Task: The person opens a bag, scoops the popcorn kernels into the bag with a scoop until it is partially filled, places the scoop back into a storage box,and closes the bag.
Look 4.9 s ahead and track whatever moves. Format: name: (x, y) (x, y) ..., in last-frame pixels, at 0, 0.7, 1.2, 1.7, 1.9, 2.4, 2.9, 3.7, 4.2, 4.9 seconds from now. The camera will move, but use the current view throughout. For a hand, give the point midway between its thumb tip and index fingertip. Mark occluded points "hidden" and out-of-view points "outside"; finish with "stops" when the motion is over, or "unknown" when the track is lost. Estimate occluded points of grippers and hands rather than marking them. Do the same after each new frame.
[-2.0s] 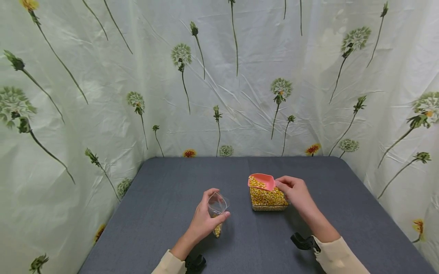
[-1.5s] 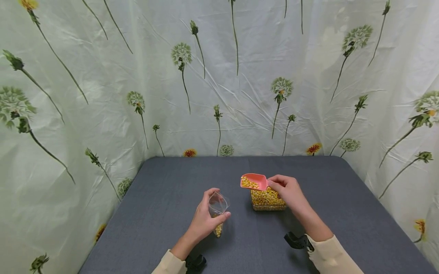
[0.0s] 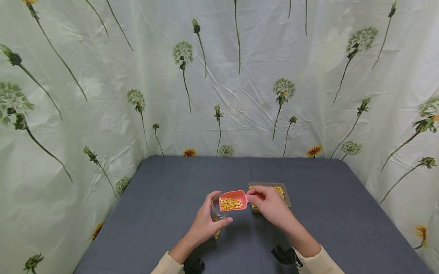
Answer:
pink plastic scoop: (234, 200) (231, 202) (230, 202) (229, 202) (229, 203) (228, 203) (230, 199) (258, 190) (275, 192) (284, 188)
small clear plastic bag: (217, 216) (218, 217) (218, 216) (217, 216) (218, 216) (217, 216) (217, 215) (215, 211) (213, 209) (215, 208)
left hand: (224, 207) (224, 207) (224, 206) (224, 206) (224, 206) (224, 206) (223, 205) (219, 201) (216, 198) (218, 198)
right hand: (244, 199) (240, 202) (237, 203) (236, 203) (236, 203) (235, 205) (238, 200) (265, 191) (282, 192) (292, 189)

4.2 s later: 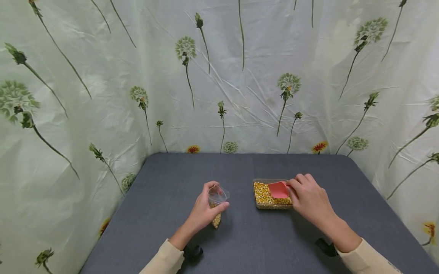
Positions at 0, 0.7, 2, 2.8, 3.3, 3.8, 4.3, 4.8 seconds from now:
pink plastic scoop: (279, 190) (289, 185) (284, 190) (285, 189) (287, 187) (287, 186) (284, 184) (277, 181)
right hand: (286, 189) (297, 186) (290, 189) (295, 188) (298, 187) (298, 186) (295, 184) (288, 181)

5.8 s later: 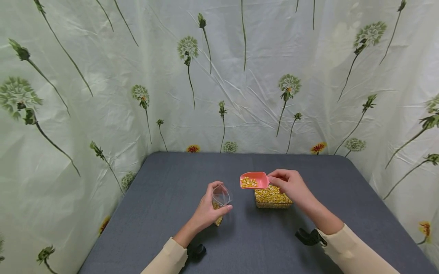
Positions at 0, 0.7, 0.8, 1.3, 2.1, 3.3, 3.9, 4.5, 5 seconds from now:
pink plastic scoop: (255, 180) (245, 183) (244, 184) (238, 186) (234, 188) (230, 190) (229, 191) (231, 190) (243, 184)
right hand: (266, 180) (255, 182) (254, 182) (248, 184) (243, 186) (238, 187) (235, 189) (238, 187) (252, 183)

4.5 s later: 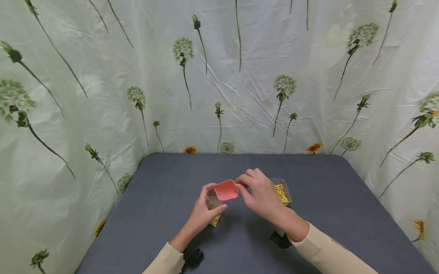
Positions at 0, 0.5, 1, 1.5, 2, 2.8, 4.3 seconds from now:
pink plastic scoop: (227, 190) (239, 184) (255, 186) (272, 188) (282, 189) (285, 189) (282, 194)
right hand: (234, 188) (248, 183) (263, 184) (280, 187) (289, 187) (291, 187) (288, 193)

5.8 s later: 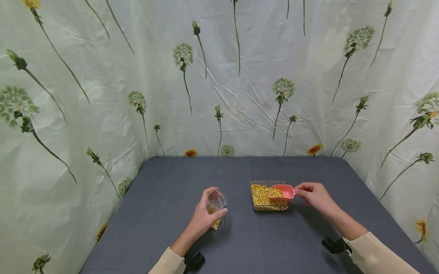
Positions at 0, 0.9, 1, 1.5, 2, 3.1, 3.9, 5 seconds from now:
pink plastic scoop: (283, 193) (281, 188) (281, 188) (278, 186) (273, 184) (253, 178) (238, 182) (226, 191)
right hand: (293, 192) (292, 189) (292, 188) (289, 186) (284, 183) (263, 178) (248, 179) (234, 187)

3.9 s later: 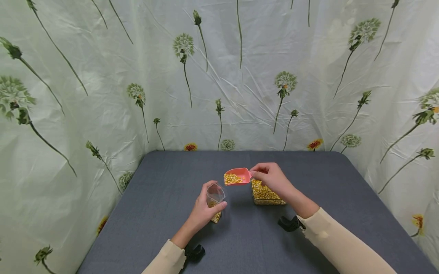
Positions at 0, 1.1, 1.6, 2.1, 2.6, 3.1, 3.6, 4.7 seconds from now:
pink plastic scoop: (239, 177) (227, 186) (226, 187) (226, 187) (224, 188) (223, 188) (224, 189) (248, 179)
right hand: (249, 174) (235, 182) (234, 182) (234, 183) (231, 185) (229, 186) (230, 187) (257, 178)

